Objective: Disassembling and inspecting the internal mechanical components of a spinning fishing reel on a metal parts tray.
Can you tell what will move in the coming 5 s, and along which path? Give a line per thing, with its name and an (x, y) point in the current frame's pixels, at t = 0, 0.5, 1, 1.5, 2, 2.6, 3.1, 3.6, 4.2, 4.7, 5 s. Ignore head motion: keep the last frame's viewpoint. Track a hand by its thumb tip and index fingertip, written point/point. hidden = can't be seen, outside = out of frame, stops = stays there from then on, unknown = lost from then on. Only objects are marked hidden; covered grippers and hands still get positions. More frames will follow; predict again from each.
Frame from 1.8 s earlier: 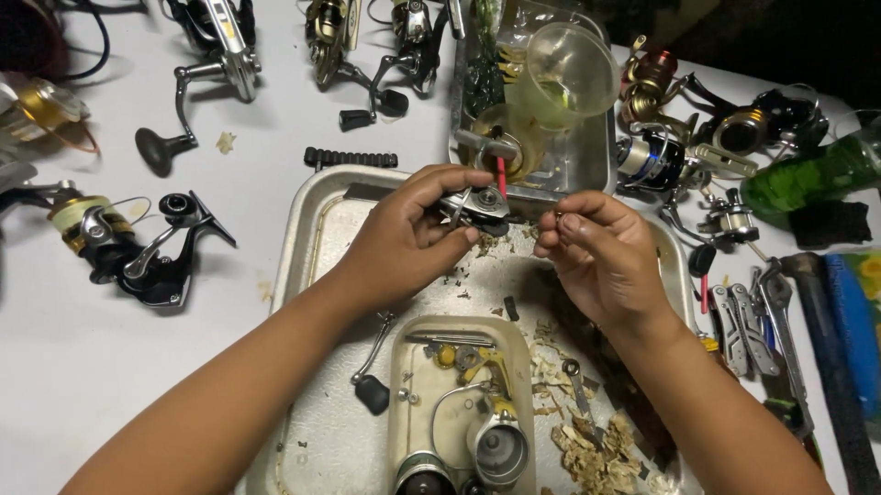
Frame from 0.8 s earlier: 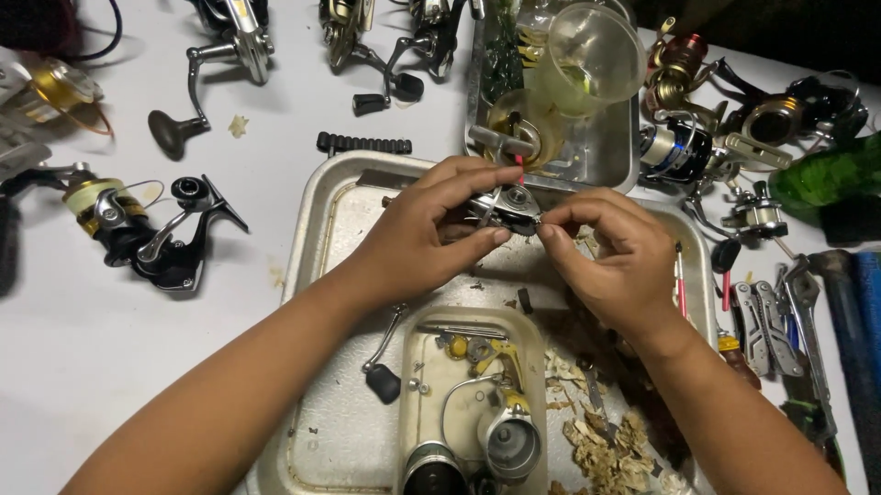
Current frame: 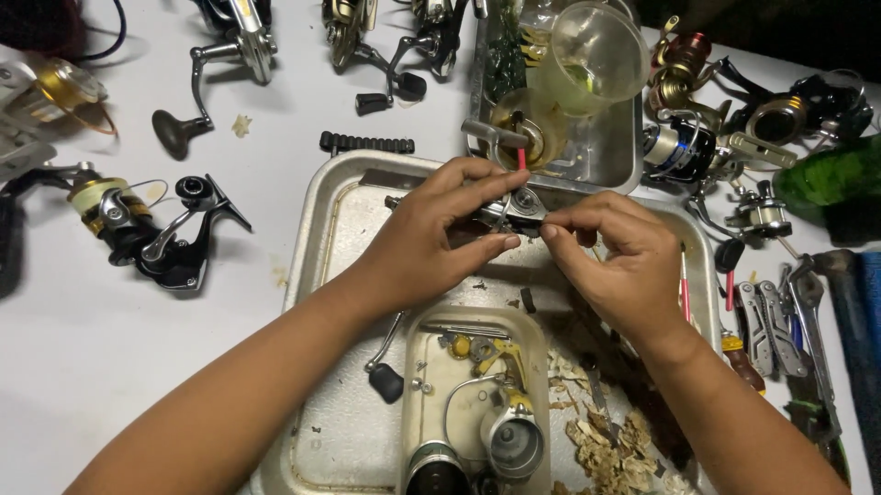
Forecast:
silver spinning reel body: (519, 205) (521, 209) (507, 193) (504, 191) (511, 204) (511, 211) (509, 209) (516, 220) (517, 219) (514, 214) (517, 211)
left hand: (514, 246)/(526, 173) (514, 253)/(531, 179) (502, 226)/(514, 166) (499, 225)/(511, 165) (508, 235)/(521, 180) (514, 244)/(523, 189) (515, 240)/(520, 186) (520, 254)/(531, 194) (519, 253)/(530, 195) (518, 248)/(527, 191) (516, 244)/(529, 187)
right hand: (547, 225)/(547, 225) (547, 224)/(554, 223) (544, 239)/(545, 230) (525, 248)/(526, 242) (546, 221)/(551, 222) (534, 228)/(538, 228) (536, 231)/(536, 229) (540, 236)/(546, 235) (537, 237)/(544, 230) (541, 229)/(541, 231) (540, 230)/(540, 220)

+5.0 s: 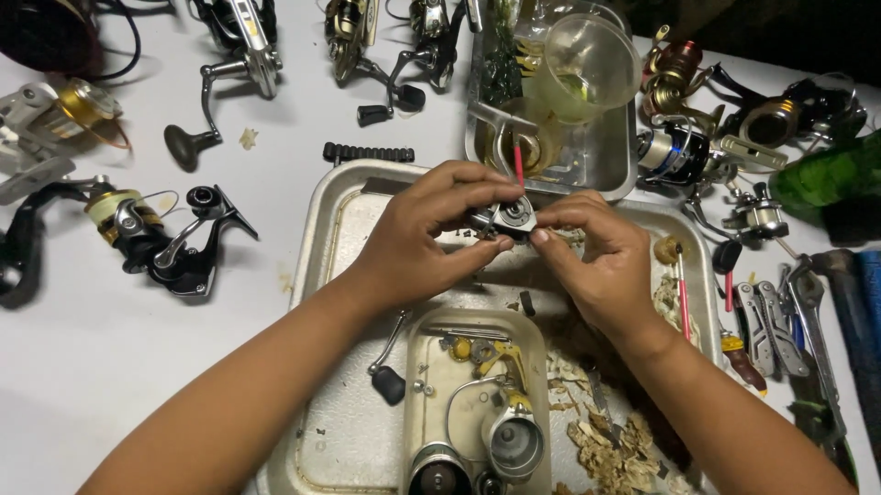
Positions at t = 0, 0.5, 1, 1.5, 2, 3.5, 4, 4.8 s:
silver spinning reel body: (511, 214) (509, 212) (521, 214) (521, 213) (513, 211) (516, 208) (500, 200) (499, 195)
left hand: (510, 246)/(521, 191) (509, 239)/(517, 192) (505, 241)/(531, 215) (509, 244)/(526, 216) (504, 236)/(518, 205) (504, 235)/(522, 217) (508, 225)/(510, 185) (504, 226)/(504, 177)
right hand: (534, 232)/(534, 223) (530, 232)/(534, 215) (526, 238)/(539, 219) (532, 236)/(545, 217) (522, 231)/(533, 218) (524, 230)/(535, 217) (514, 232)/(522, 209) (519, 223)/(525, 205)

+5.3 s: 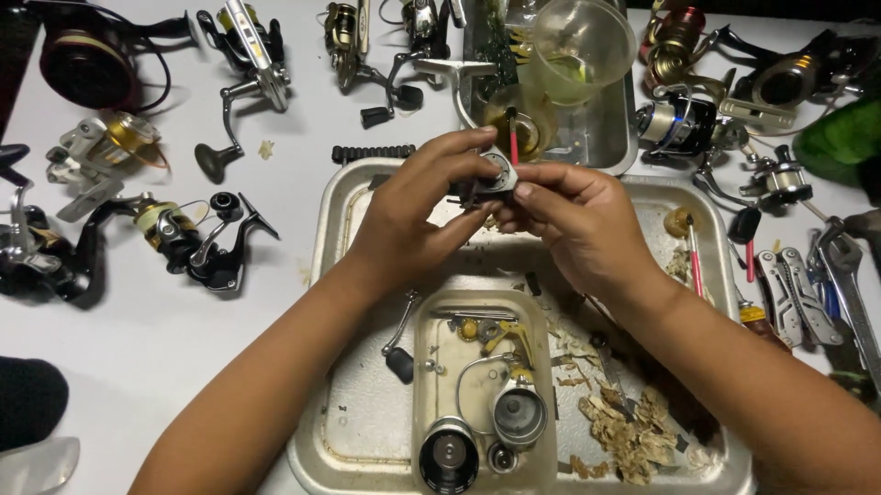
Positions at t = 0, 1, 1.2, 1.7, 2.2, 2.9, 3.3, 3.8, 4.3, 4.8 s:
silver spinning reel body: (493, 172) (507, 197) (543, 158) (562, 163) (571, 173) (473, 210) (460, 210) (449, 208) (411, 177) (404, 172)
left hand: (495, 209)/(494, 171) (527, 233)/(529, 198) (525, 209)/(554, 195) (540, 233)/(558, 211) (550, 224)/(556, 224) (489, 241)/(492, 217) (484, 235)/(474, 205) (476, 229)/(463, 201) (438, 191)/(418, 170) (431, 189)/(412, 163)
right hand: (521, 193)/(510, 175) (545, 205)/(532, 191) (558, 190)/(543, 196) (569, 208)/(545, 221) (562, 205)/(529, 216) (581, 258)/(550, 269) (547, 225)/(536, 206) (511, 217)/(502, 197) (472, 244)/(467, 237) (440, 250)/(433, 247)

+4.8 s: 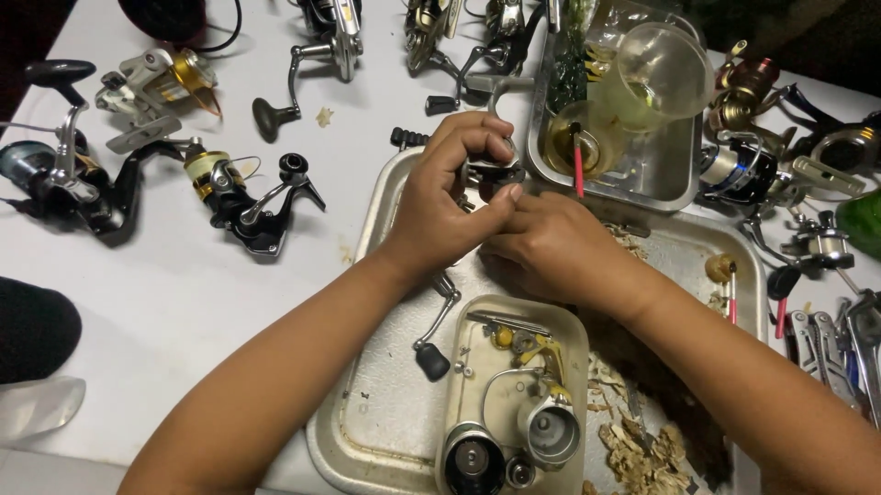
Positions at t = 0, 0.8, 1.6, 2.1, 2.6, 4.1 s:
silver spinning reel body: (493, 168) (497, 174) (512, 180) (505, 153) (521, 191) (528, 200)
left hand: (517, 190)/(503, 160) (526, 197)/(512, 166) (539, 208)/(535, 189) (539, 203)/(538, 193) (545, 215)/(543, 205) (527, 221)/(554, 185)
right hand: (491, 252)/(485, 248) (552, 217)/(547, 207) (566, 192)/(556, 194) (555, 199)/(547, 196) (572, 193)/(561, 214) (551, 218)/(551, 213)

